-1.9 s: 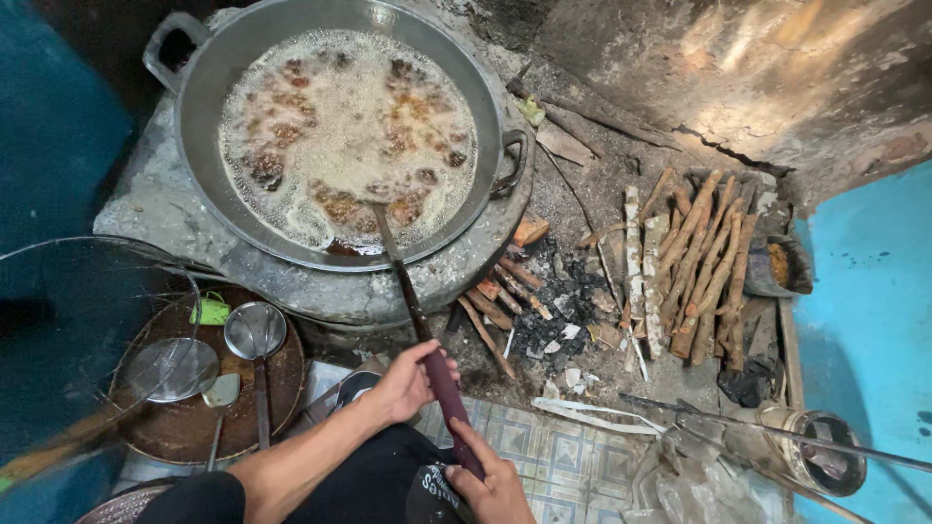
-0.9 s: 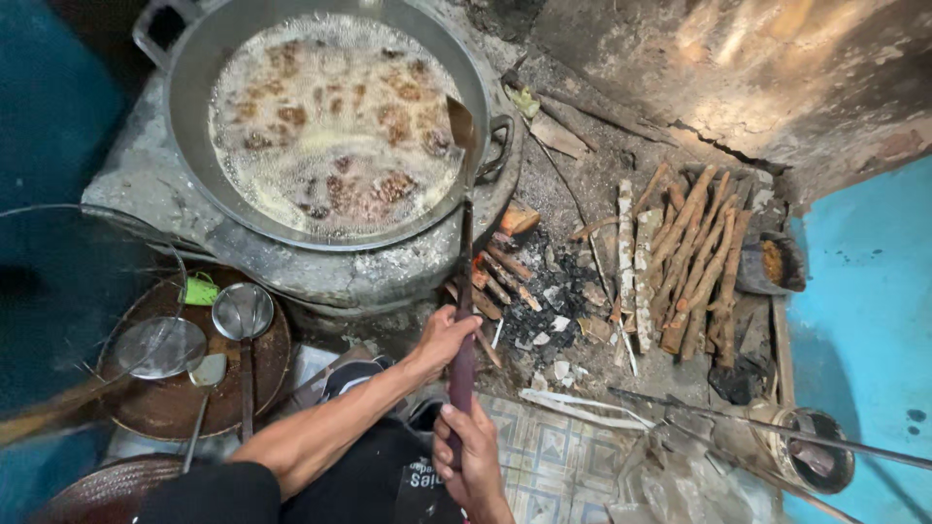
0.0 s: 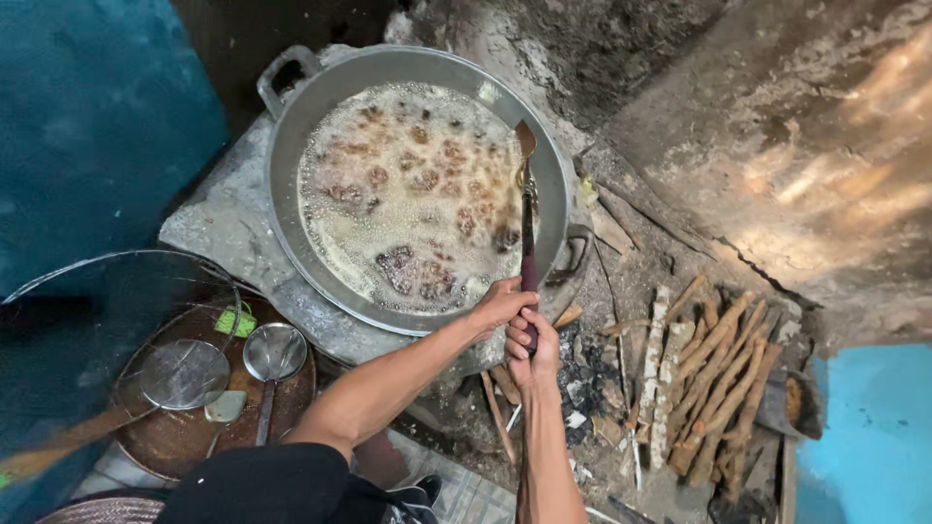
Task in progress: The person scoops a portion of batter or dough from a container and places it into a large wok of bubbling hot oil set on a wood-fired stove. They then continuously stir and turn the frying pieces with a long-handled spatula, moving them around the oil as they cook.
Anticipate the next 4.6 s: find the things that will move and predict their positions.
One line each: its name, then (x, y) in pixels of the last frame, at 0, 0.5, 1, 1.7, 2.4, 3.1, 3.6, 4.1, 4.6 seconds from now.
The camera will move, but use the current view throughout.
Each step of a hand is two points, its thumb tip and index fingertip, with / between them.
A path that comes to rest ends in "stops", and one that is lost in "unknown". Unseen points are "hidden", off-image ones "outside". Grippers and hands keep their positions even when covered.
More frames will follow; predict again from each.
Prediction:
long metal spatula with maroon handle: (529, 237) (450, 194) (402, 226) (408, 310) (432, 410) (457, 411) (427, 325) (420, 298) (427, 264)
left hand: (536, 295)/(539, 290) (464, 253)/(465, 238) (424, 300)/(419, 278) (451, 401)/(457, 382) (468, 484)/(474, 484) (477, 502)/(476, 496) (436, 401)/(426, 398) (436, 363)/(428, 362) (448, 301)/(442, 304)
right hand: (528, 311)/(527, 315) (451, 278)/(454, 282) (417, 328)/(418, 328) (460, 440)/(454, 424) outside outside (385, 496)/(413, 445) (378, 444)/(399, 406) (394, 355)/(399, 343)

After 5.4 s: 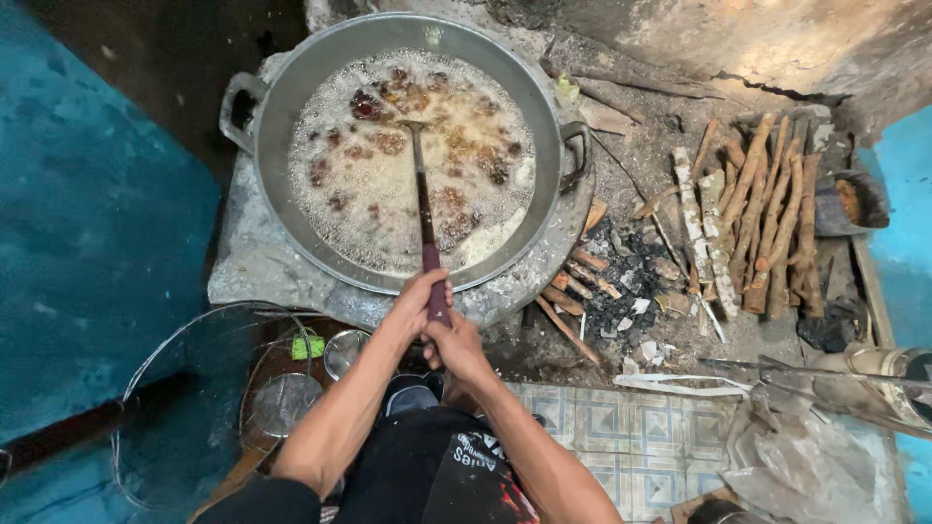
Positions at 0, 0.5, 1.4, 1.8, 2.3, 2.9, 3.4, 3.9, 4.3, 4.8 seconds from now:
long metal spatula with maroon handle: (427, 230) (418, 241) (419, 245) (418, 255) (420, 262) (418, 285) (408, 305) (416, 303) (417, 306) (439, 311)
left hand: (450, 262)/(448, 268) (436, 302)/(430, 301) (433, 306)/(424, 305) (429, 320)/(424, 316) (433, 329)/(423, 326) (433, 356)/(425, 352) (422, 384)/(412, 378) (430, 379)/(424, 374) (433, 380)/(425, 376) (466, 398)/(461, 374)
right hand: (425, 327)/(425, 321) (458, 367)/(457, 355) (505, 445)/(506, 444) (509, 437)/(509, 434) (513, 441)/(510, 439) (508, 426)/(508, 422) (511, 440)/(507, 439) (512, 443)/(508, 441) (494, 438)/(495, 429) (456, 366)/(447, 367)

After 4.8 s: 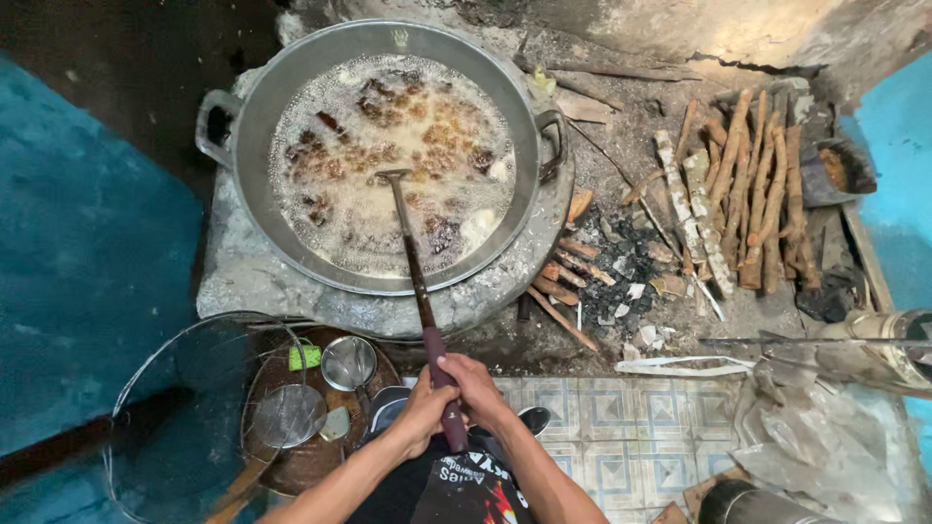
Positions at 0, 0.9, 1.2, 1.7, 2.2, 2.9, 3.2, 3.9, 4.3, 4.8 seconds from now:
long metal spatula with maroon handle: (424, 306) (444, 275) (451, 278) (448, 291) (446, 292) (432, 316) (407, 364) (371, 442) (388, 377) (397, 333)
left hand: (456, 388)/(451, 366) (509, 377)/(498, 338) (517, 375)/(498, 344) (494, 397)/(470, 371) (497, 384)/(466, 364) (476, 431)/(443, 398) outside/(397, 489) outside (377, 519)/(381, 474) (414, 449)/(414, 420)
right hand: (445, 358)/(437, 361) (496, 352)/(488, 322) (499, 360)/(484, 336) (487, 400)/(484, 357) (486, 384)/(476, 367) (419, 332)/(421, 346) (385, 392)/(400, 407) (344, 466)/(356, 484) (360, 406)/(371, 421) (376, 375)/(391, 385)

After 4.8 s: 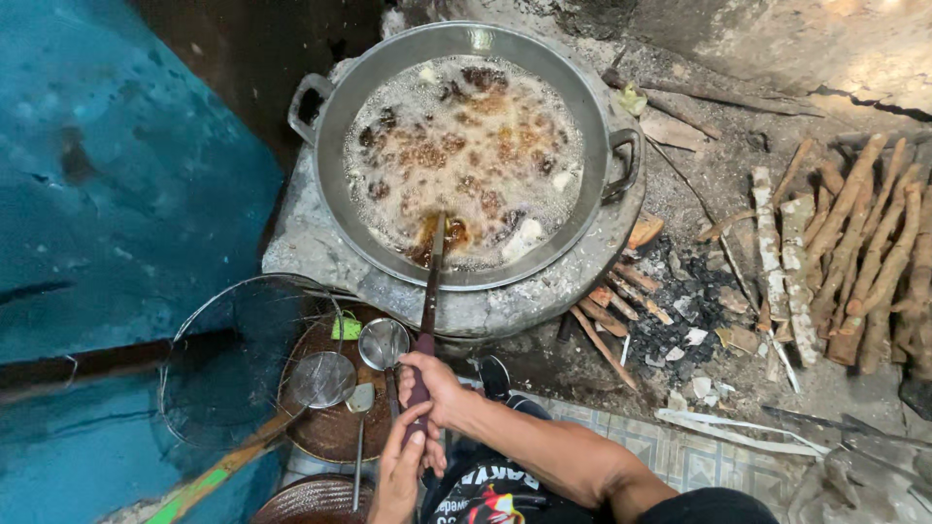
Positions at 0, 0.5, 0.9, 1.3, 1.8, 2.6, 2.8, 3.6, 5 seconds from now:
long metal spatula with maroon handle: (428, 320) (437, 270) (443, 222) (463, 195) (487, 216) (454, 295) (444, 340) (460, 338) (488, 211)
left hand: (419, 434)/(426, 407) (447, 370)/(451, 350) (448, 315)/(462, 308) (470, 272)/(483, 266) (494, 301)/(505, 294) (427, 429)/(450, 424) (394, 510)/(418, 484) (432, 454)/(438, 424) (515, 306)/(516, 291)
right hand: (401, 356)/(413, 368) (416, 304)/(426, 314) (426, 265)/(434, 273) (445, 226)/(454, 236) (465, 250)/(475, 261) (433, 303)/(439, 310) (420, 346)/(425, 354) (438, 365)/(440, 376) (480, 261)/(481, 269)

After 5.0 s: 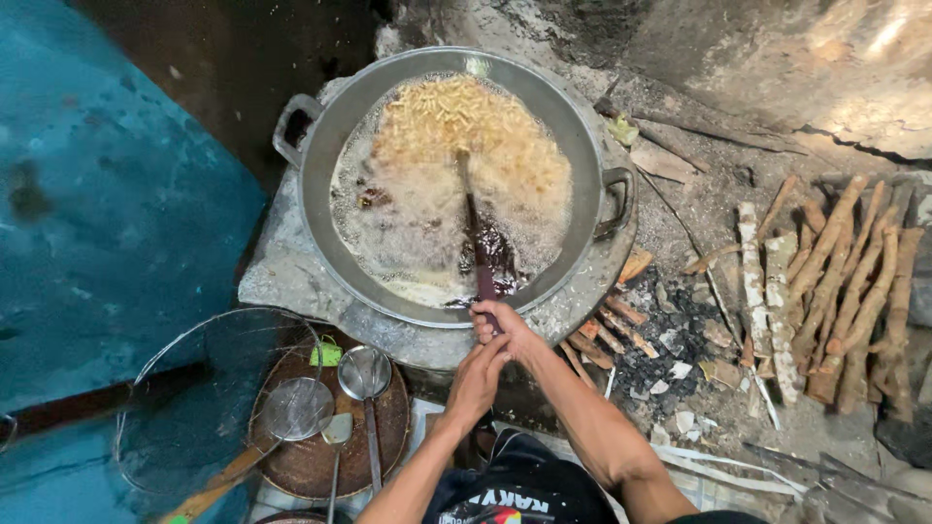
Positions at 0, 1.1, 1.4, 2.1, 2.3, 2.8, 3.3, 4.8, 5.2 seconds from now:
long metal spatula with maroon handle: (479, 252) (452, 281) (450, 314) outside (391, 516) (399, 387) (425, 291) (428, 272) (483, 321)
left hand: (504, 355)/(505, 338) (480, 420)/(483, 388) (484, 466)/(475, 434) outside outside (411, 501)/(396, 475) (440, 352)/(437, 333) (450, 361)/(451, 343) (415, 384)/(413, 352)
right hand: (469, 302)/(470, 310) (449, 341)/(452, 350) (443, 363)/(452, 373) outside outside (394, 401)/(397, 410) (433, 298)/(421, 305) (403, 291)/(408, 300) (480, 356)/(486, 362)

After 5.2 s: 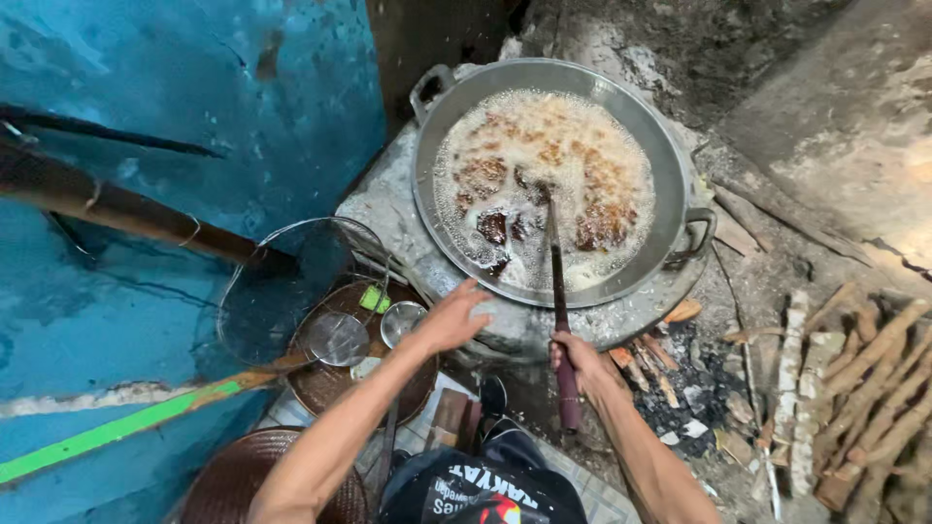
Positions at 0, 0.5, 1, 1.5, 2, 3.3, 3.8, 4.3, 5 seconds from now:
long metal spatula with maroon handle: (559, 295) (617, 312) (640, 278) (621, 247) (597, 250) (510, 303) (506, 345) (564, 324) (567, 288)
left hand: (494, 324)/(497, 298) (620, 443)/(628, 415) (626, 366)/(626, 356) (628, 320)/(634, 316) (606, 317)/(602, 319) (489, 381)/(494, 386) (438, 449)/(444, 468) (503, 370)/(506, 396) (569, 341)/(564, 346)
right hand: (547, 326)/(551, 333) (610, 332)/(604, 344) (618, 299)/(609, 307) (602, 258)/(594, 266) (571, 270)/(576, 271) (487, 318)/(486, 336) (473, 363)/(464, 377) (529, 327)/(517, 336) (560, 280)/(548, 295)

